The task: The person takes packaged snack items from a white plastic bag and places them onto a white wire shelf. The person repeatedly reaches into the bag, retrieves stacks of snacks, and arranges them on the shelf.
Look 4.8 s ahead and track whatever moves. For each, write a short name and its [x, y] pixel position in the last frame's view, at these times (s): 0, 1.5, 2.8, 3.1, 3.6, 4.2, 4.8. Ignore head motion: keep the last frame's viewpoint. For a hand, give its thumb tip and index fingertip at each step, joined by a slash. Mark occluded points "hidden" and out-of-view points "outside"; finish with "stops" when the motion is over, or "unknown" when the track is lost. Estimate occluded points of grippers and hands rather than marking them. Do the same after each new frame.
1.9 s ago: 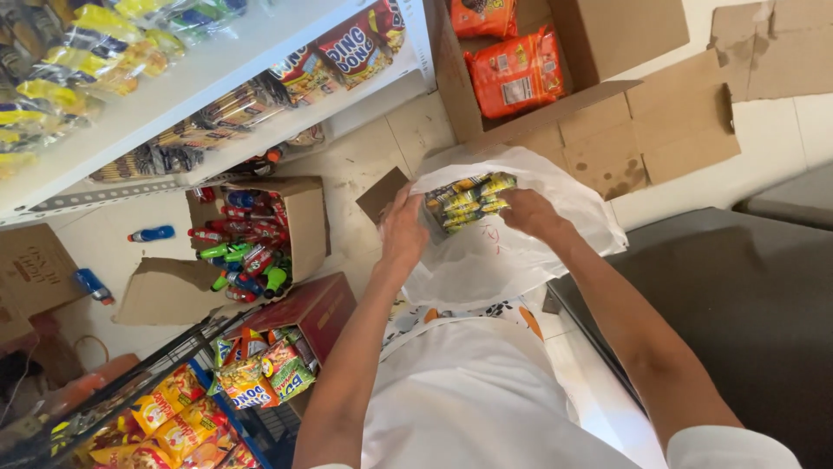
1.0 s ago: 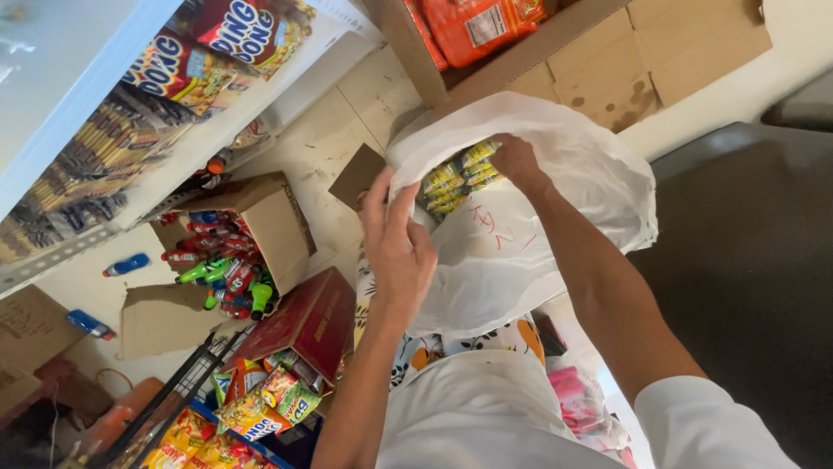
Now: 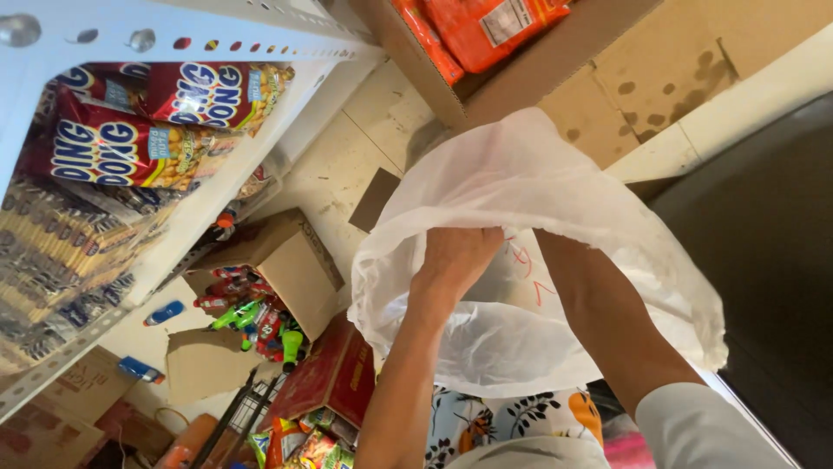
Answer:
white plastic bag: [527, 248] [493, 248] outside stops
blue and yellow snack multipack: hidden [485, 228] [352, 297] [350, 316] [335, 326] [203, 346] [139, 350]
left hand: [476, 219]/[474, 208] [441, 258]/[431, 210] [285, 382]/[247, 317] [292, 405]/[230, 380] [261, 409]/[203, 357] [246, 417]/[204, 362] [282, 410]/[183, 348]
right hand: [524, 238]/[521, 218] [518, 247]/[510, 213] [463, 287]/[443, 168] [473, 291]/[446, 173] [455, 316]/[417, 219] [336, 343]/[314, 236] [286, 397]/[257, 301]

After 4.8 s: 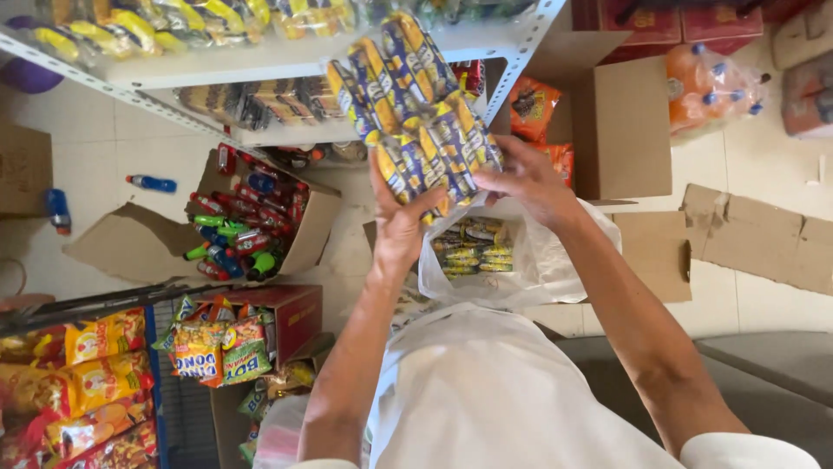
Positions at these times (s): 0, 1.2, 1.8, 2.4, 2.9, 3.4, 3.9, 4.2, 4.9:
blue and yellow snack multipack: [414, 120] outside outside outside outside outside outside outside outside
left hand: [442, 198]/[381, 150] [442, 16]/outside outside outside outside outside [491, 18]/outside [479, 24]/outside outside
right hand: [478, 178]/[476, 143] [496, 120]/[512, 76] [513, 156]/[514, 138] outside outside outside outside outside [499, 194]/[512, 148]

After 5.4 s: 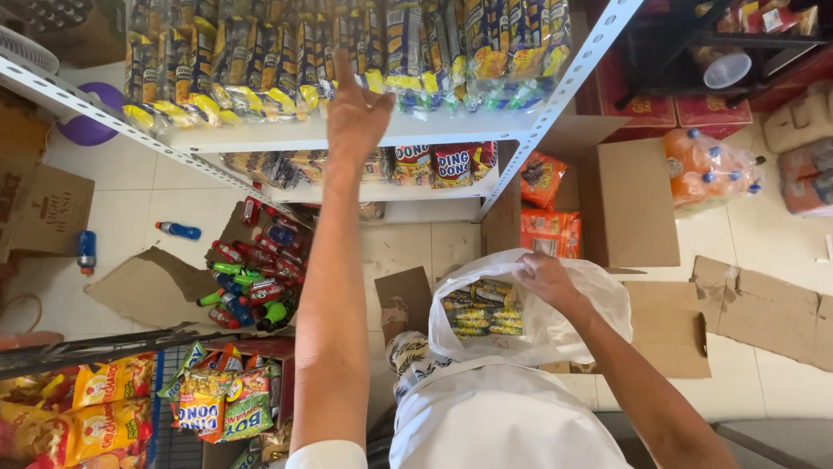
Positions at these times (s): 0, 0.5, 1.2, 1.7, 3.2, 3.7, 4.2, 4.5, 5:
white plastic bag: [531, 313] [533, 313] [515, 323] [555, 301] [539, 315] [507, 302] [485, 311] [500, 316] [508, 310]
green and yellow snack multipack: [485, 318] [485, 318] [485, 318] [485, 318] [466, 327] [469, 325] [520, 281] [508, 262] [500, 259]
left hand: [383, 95]/[322, 31] [498, 304]/[507, 286] [450, 290]/[453, 287] [490, 294]/[508, 279] [440, 317]/[454, 282] [417, 302]/[423, 283] [424, 292]/[427, 282] [417, 278]/[431, 278] [460, 311]/[456, 288]
right hand: [516, 274]/[518, 267] [514, 254]/[518, 253] [492, 289]/[484, 290] [530, 311]/[501, 288] [461, 331]/[443, 289] [506, 349]/[488, 318] [551, 301]/[568, 269] [558, 260]/[579, 234] [557, 238]/[567, 204]

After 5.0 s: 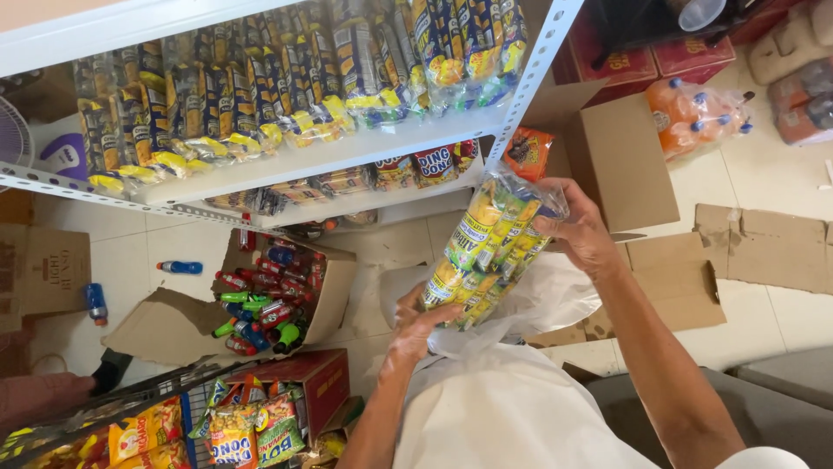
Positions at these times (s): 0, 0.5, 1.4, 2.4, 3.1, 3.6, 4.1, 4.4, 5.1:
white plastic bag: [501, 306] [509, 306] [503, 305] [499, 310] [483, 307] [472, 313] [464, 315] [462, 312] [472, 308]
green and yellow snack multipack: [489, 250] [465, 239] [420, 211] [388, 89] [407, 74] [405, 66] [409, 55] [405, 56] [401, 78]
left hand: [459, 310]/[451, 286] [442, 297]/[444, 280] [438, 284]/[434, 272] [420, 307]/[432, 264] [433, 304]/[436, 269] [442, 323]/[454, 294] [437, 339]/[448, 320] [436, 331]/[445, 322] [438, 324]/[446, 305]
right hand: [539, 223]/[543, 186] [503, 266]/[518, 201] [468, 289]/[474, 241] [425, 145]/[438, 120] [431, 124]/[442, 107] [428, 99]/[428, 97] [426, 62]/[423, 61] [427, 72]/[425, 69] [373, 133]/[361, 97]

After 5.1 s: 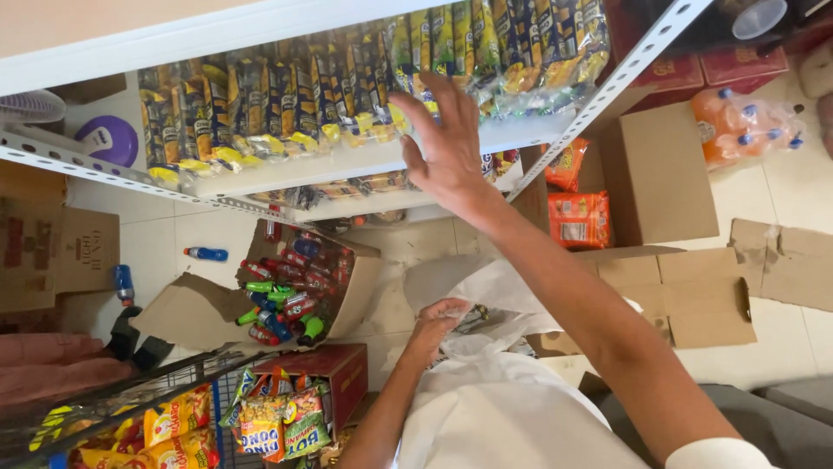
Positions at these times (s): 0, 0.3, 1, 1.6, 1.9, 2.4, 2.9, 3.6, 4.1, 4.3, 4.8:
white plastic bag: [492, 310] [494, 312] [524, 298] [512, 316] [488, 310] [467, 310] [497, 314] [506, 288] [553, 271] [582, 273] [578, 289]
white and yellow snack multipack: [474, 317] [474, 317] [474, 317] [474, 317] [474, 317] [474, 317] [474, 317] [474, 317] [501, 291] [503, 300] [513, 309]
left hand: [456, 323]/[465, 306] [448, 322]/[458, 294] [464, 308]/[462, 310] [461, 296]/[466, 299] [438, 267]/[430, 264] [480, 310]/[432, 265] [467, 311]/[460, 304] [432, 263]/[441, 270] [443, 254]/[450, 269] [459, 275]/[468, 287] [491, 275]/[496, 300]
right hand: [413, 130]/[405, 93] [440, 214]/[426, 215] [518, 304]/[501, 259] [499, 327]/[487, 297] [501, 285]/[495, 286] [507, 284]/[498, 290] [518, 253]/[508, 273] [508, 342]/[509, 339] [485, 290]/[480, 274] [484, 291]/[482, 278] [482, 296]/[487, 292]

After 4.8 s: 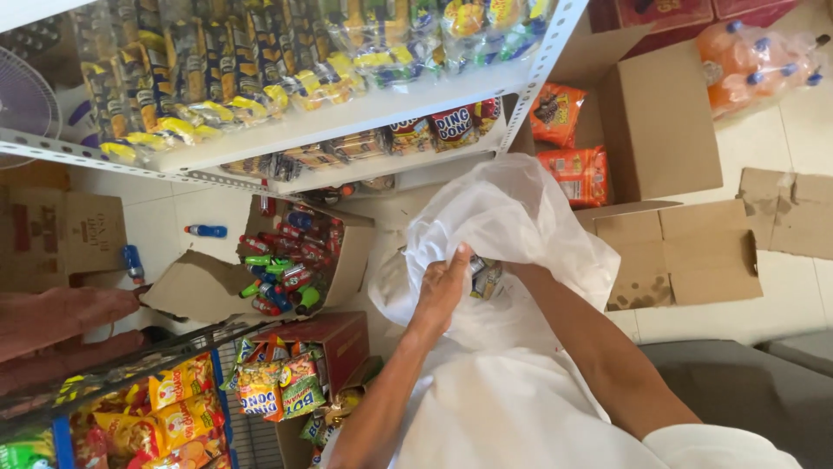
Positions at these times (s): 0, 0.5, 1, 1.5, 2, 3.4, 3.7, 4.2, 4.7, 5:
white plastic bag: [495, 254] [497, 263] [506, 294] [522, 285] [488, 289] [451, 396] stops
white and yellow snack multipack: [485, 278] [498, 293] [506, 318] [550, 305] [501, 305] [454, 324] [427, 342] [355, 339] [367, 331] [367, 320]
left hand: [464, 245]/[474, 269] [481, 269]/[470, 279] [474, 302]/[468, 303] [507, 290]/[505, 291] [481, 300]/[484, 275] [469, 275]/[459, 248] [456, 261]/[432, 241] [398, 251]/[364, 230] [357, 246]/[332, 220] [330, 251]/[319, 219]
right hand: [473, 265]/[479, 261] [517, 296]/[519, 290] [533, 317]/[532, 321] [577, 321]/[570, 310] [543, 312]/[533, 277] [500, 281]/[501, 241] [465, 277]/[466, 238] [449, 297]/[449, 240] [470, 271]/[453, 234] [472, 267]/[459, 225]

